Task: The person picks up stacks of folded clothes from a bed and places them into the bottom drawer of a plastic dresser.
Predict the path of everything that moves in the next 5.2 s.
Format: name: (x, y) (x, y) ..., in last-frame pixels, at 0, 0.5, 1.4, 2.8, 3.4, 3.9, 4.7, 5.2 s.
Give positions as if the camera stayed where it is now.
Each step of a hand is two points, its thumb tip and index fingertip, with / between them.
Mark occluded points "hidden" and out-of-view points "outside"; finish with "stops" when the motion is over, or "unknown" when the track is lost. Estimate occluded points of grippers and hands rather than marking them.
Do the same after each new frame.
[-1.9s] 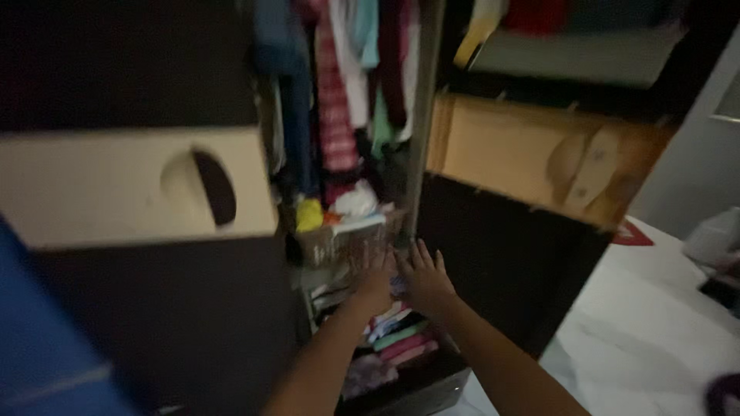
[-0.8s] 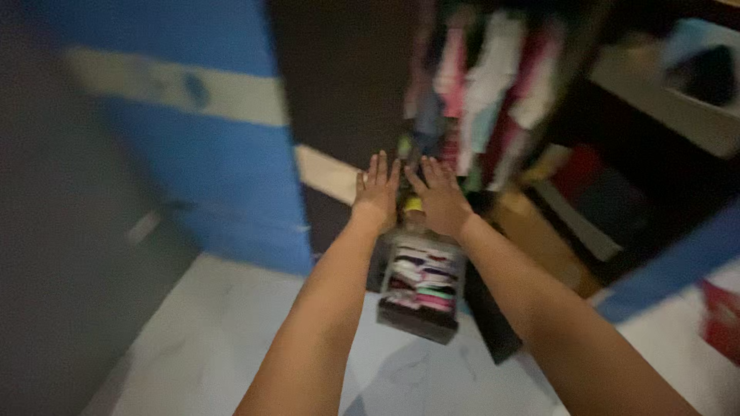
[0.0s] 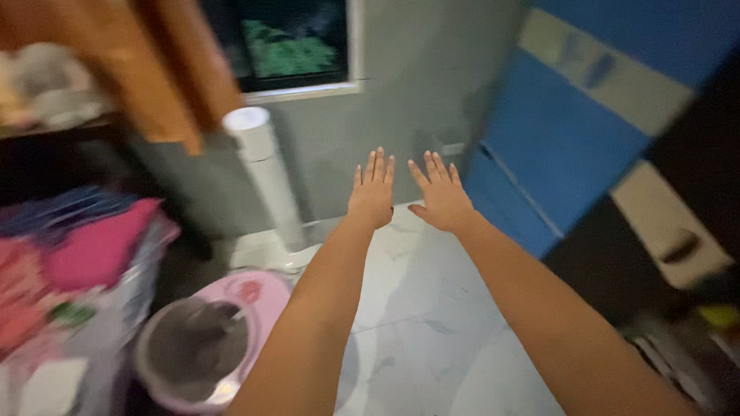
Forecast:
left hand: (385, 206)/(391, 155) (179, 283)/(161, 228) outside outside outside outside outside outside
right hand: (411, 210)/(412, 163) (223, 276)/(202, 222) outside outside outside outside outside outside

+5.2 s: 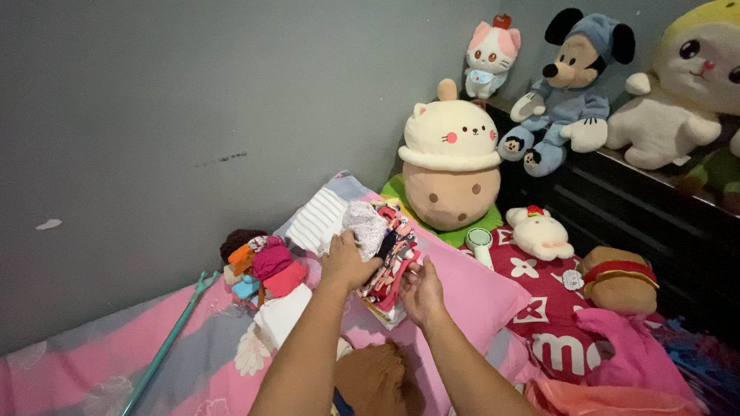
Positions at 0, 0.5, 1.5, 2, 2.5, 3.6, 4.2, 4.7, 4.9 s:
stack of folded clothes with white patterned top: (380, 251) (375, 247) (446, 320) hidden hidden hidden hidden hidden hidden
left hand: (380, 265)/(350, 235) (378, 263)/(345, 218) (441, 265)/(396, 226) outside/(663, 225) unknown
right hand: (427, 257)/(406, 260) (425, 242)/(393, 246) (490, 252)/(420, 240) outside/(683, 333) unknown

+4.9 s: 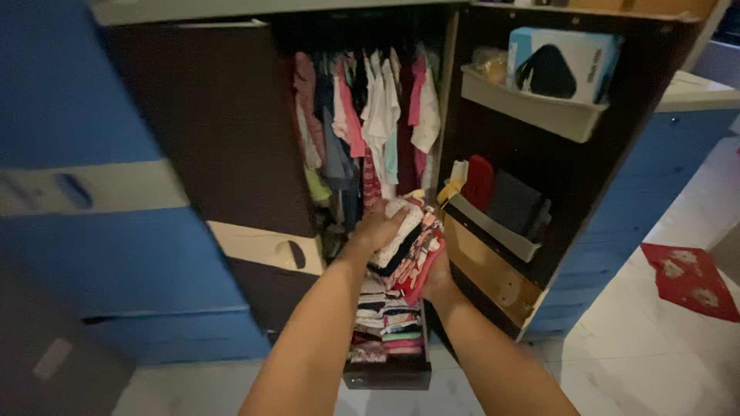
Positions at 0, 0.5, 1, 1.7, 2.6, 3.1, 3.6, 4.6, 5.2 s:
stack of folded clothes with white patterned top: (407, 245) (400, 281) (392, 296) (373, 316) (395, 272) (387, 281) (373, 292) (365, 305) (369, 296)
left hand: (408, 208)/(383, 198) (399, 251)/(396, 255) (382, 271)/(381, 276) (349, 311)/(367, 300) (366, 259)/(365, 264) (377, 270)/(382, 276) (368, 281)/(370, 283) (354, 290)/(348, 301) (366, 283)/(368, 283)
right hand: (430, 224)/(399, 222) (436, 263)/(410, 257) (395, 275)/(393, 281) (376, 337)/(385, 309) (403, 268)/(395, 272) (399, 269)/(385, 275) (381, 275)/(372, 282) (371, 290)/(364, 303) (379, 286)/(372, 288)

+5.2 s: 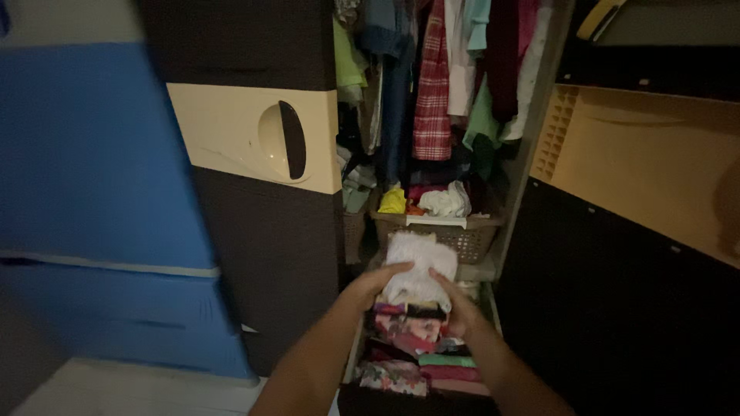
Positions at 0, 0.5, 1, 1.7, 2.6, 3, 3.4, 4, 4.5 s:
stack of folded clothes with white patterned top: (414, 289) (452, 260) (488, 269) (472, 274) (468, 281) (432, 286) (420, 295) (416, 291) (415, 315)
left hand: (413, 264)/(413, 272) (423, 227)/(420, 240) (421, 338)/(401, 328) (422, 341)/(413, 343) (427, 329)/(417, 312) (451, 291)/(458, 301) (449, 310)/(456, 326) (448, 362)/(424, 361) (452, 377)/(446, 369)
right hand: (433, 270)/(419, 279) (470, 246)/(453, 261) (502, 261)/(485, 276) (480, 273)/(464, 281) (478, 286)/(476, 280) (449, 292)/(450, 247) (435, 297)/(435, 251) (423, 314)/(418, 264) (407, 351)/(409, 291)

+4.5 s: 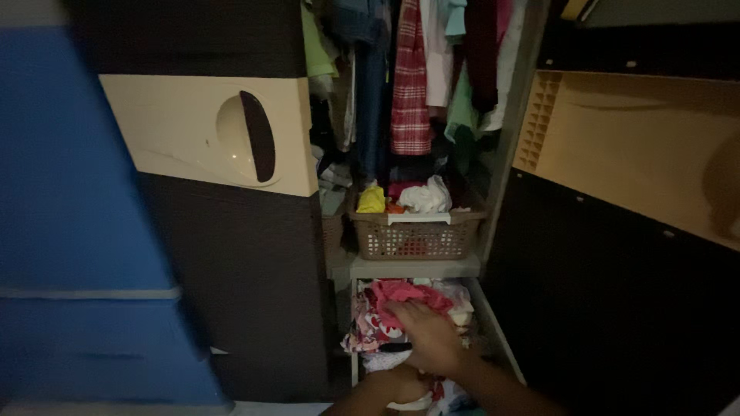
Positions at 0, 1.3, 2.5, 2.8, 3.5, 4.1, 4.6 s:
stack of folded clothes with white patterned top: (393, 324) (480, 268) (470, 266) (468, 265) (467, 288) (467, 281) (423, 286)
left hand: (434, 383)/(427, 375) (391, 326)/(398, 294) (452, 370)/(449, 347) (458, 396)/(454, 386) (475, 383)/(469, 373) (405, 294)/(427, 309) (408, 272)/(399, 276)
right hand: (387, 362)/(385, 300) (498, 272)/(487, 274) (499, 258)/(476, 267) (492, 259)/(468, 270) (491, 276)/(470, 287) (495, 275)/(473, 281) (445, 284)/(427, 295)

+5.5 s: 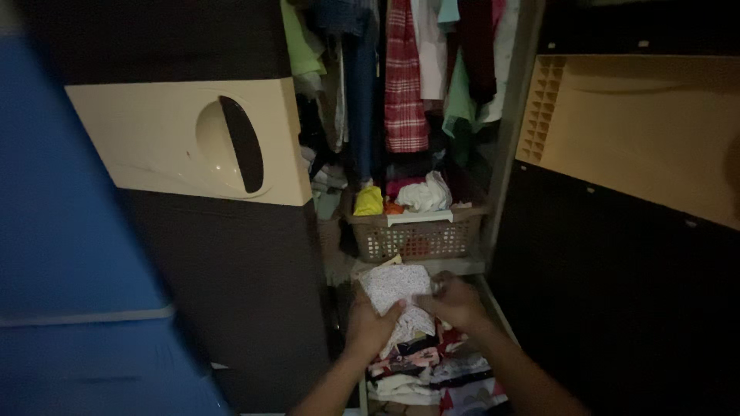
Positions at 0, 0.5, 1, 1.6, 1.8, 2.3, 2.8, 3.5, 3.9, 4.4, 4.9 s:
stack of folded clothes with white patterned top: (399, 310) (392, 318) (395, 307) (388, 313) (385, 313) (442, 260) (447, 297) (461, 298) (450, 272) stops
left hand: (403, 303)/(356, 281) (384, 286)/(355, 281) (387, 266)/(396, 274) (380, 278)/(373, 295) (375, 278)/(362, 294) (421, 228)/(433, 235) (444, 296)/(440, 293) (420, 312)/(394, 287) (409, 307)/(392, 289) (409, 295)/(388, 270) (373, 275)/(369, 266)
right hand: (415, 298)/(440, 277) (405, 273)/(407, 285) (403, 269)/(410, 280) (393, 285)/(409, 287) (388, 283)/(394, 280) (447, 225)/(439, 234) (456, 287)/(469, 273) (421, 313)/(426, 283) (416, 302)/(419, 279) (413, 295)/(418, 266) (385, 318)/(407, 275)

